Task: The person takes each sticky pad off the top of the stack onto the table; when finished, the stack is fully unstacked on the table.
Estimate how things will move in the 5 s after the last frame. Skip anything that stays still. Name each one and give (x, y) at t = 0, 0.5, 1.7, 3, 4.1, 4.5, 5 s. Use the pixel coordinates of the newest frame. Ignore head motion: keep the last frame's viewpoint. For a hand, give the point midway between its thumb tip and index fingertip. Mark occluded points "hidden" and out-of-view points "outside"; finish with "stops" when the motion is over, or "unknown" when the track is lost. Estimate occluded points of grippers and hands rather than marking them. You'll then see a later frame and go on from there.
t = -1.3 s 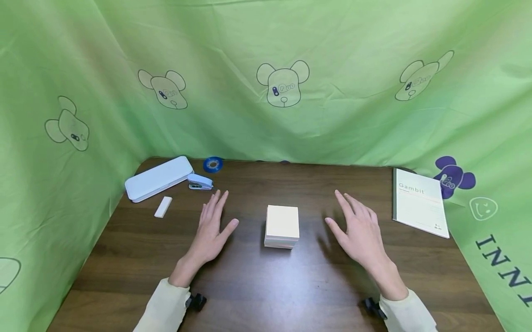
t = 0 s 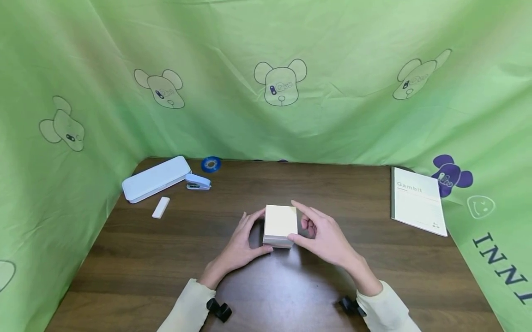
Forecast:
pale yellow sticky pad: (281, 220) (281, 221) (281, 221) (310, 185) (308, 179) stops
right hand: (294, 220) (292, 224) (291, 227) (320, 189) (318, 181) (320, 180) (326, 185)

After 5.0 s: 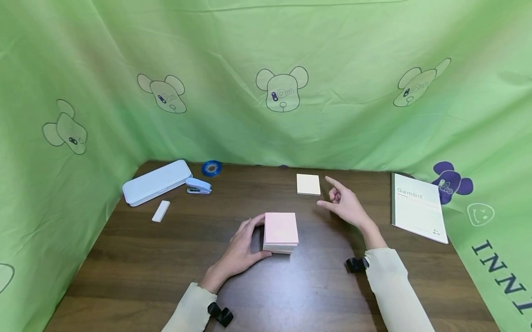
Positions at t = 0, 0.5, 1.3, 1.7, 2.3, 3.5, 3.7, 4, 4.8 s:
pink sticky pad: (281, 228) (281, 228) (281, 228) (280, 226) (280, 229) (328, 193) (333, 192) (336, 194) (333, 186)
right hand: (326, 190) (315, 195) (293, 225) (290, 230) (288, 233) (335, 197) (341, 196) (345, 197) (343, 189)

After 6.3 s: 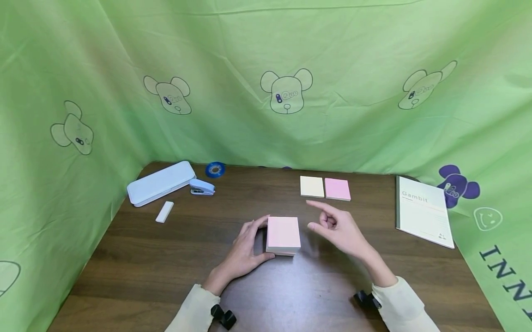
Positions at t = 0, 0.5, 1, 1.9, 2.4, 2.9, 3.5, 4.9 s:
pink sticky pad: (283, 231) (283, 231) (282, 232) (306, 217) (339, 205) (368, 199) (366, 201) (363, 191)
right hand: (312, 216) (293, 235) (289, 236) (312, 223) (345, 209) (375, 203) (374, 204) (368, 193)

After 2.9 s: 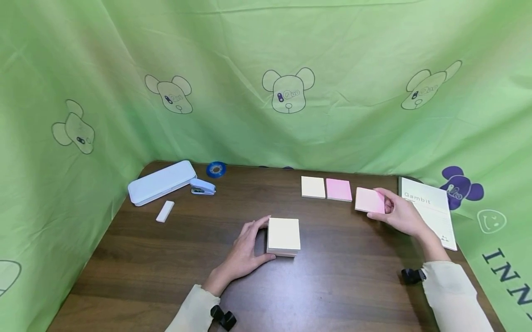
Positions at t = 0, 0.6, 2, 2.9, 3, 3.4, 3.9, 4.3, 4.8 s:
pale yellow sticky pad: (283, 233) (283, 233) (283, 233) (283, 233) (283, 233) (283, 233) (284, 233) (290, 232) (315, 213)
right hand: (377, 204) (376, 205) (370, 194) (323, 215) (316, 219) (296, 234) (289, 237) (294, 237) (321, 217)

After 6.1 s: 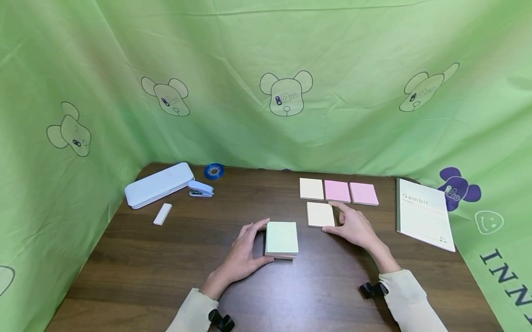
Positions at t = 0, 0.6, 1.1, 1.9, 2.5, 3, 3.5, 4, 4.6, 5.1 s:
pale green sticky pad: (282, 237) (282, 237) (282, 237) (281, 238) (286, 240) (295, 243) (334, 228) (355, 220) (351, 222) (349, 221)
right hand: (331, 217) (330, 215) (326, 216) (292, 240) (296, 244) (305, 244) (344, 230) (364, 221) stops

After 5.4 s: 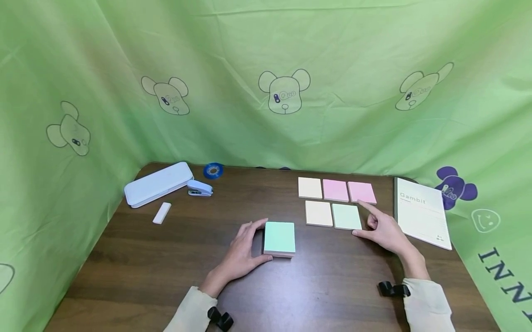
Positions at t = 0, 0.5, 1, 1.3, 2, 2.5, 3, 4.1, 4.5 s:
mint green sticky pad: (279, 236) (279, 236) (279, 236) (279, 236) (289, 238) (318, 220) (359, 212) (378, 220) (376, 219)
right hand: (360, 217) (342, 214) (302, 234) (289, 239) (299, 243) (326, 227) (367, 217) (391, 223) (390, 224)

